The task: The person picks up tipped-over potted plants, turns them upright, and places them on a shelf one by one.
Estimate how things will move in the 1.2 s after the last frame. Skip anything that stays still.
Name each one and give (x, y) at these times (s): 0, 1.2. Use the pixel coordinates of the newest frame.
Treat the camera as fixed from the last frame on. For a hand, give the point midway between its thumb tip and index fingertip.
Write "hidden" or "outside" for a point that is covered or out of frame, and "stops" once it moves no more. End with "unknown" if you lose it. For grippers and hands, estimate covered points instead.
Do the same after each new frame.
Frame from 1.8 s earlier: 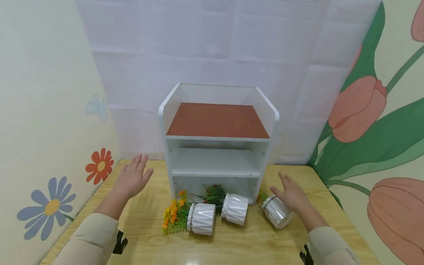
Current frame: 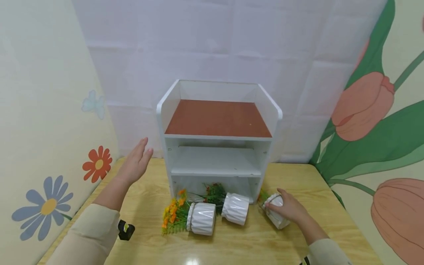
left hand: (143, 143) (147, 103)

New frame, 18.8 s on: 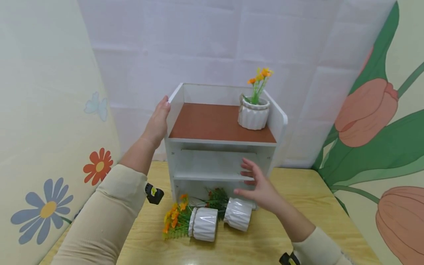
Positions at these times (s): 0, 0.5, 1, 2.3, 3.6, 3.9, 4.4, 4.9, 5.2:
white pot with green grass and small red flowers: (237, 213) (237, 213) (237, 213) (235, 211) (236, 211) (238, 212) (242, 214) (248, 215) (251, 217)
right hand: (231, 174) (227, 191) (225, 201) (224, 209) (227, 210) (229, 210) (234, 211) (241, 213) (244, 214)

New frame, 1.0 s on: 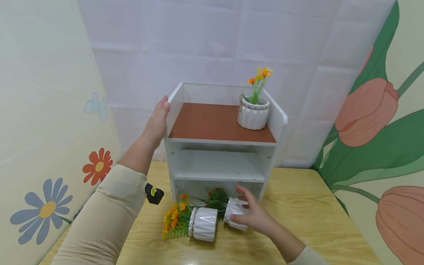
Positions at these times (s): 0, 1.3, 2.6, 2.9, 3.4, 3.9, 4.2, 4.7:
white pot with green grass and small red flowers: (236, 213) (234, 211) (236, 211) (238, 212) (242, 214) (248, 215) (251, 217) (256, 221)
right hand: (225, 201) (224, 209) (227, 210) (229, 210) (234, 211) (241, 213) (244, 214) (251, 218)

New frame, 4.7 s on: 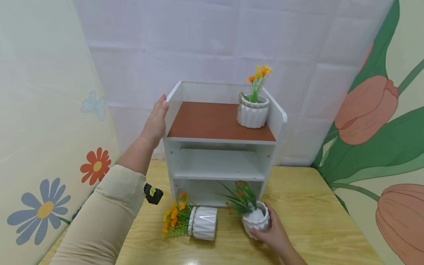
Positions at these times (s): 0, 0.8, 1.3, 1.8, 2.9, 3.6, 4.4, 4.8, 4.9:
white pot with green grass and small red flowers: (256, 220) (259, 223) (260, 223) (261, 224) (260, 225) (259, 225) (258, 217) (258, 207) (257, 204)
right hand: (250, 217) (255, 219) (257, 221) (258, 222) (256, 223) (254, 221) (253, 212) (252, 203) (252, 200)

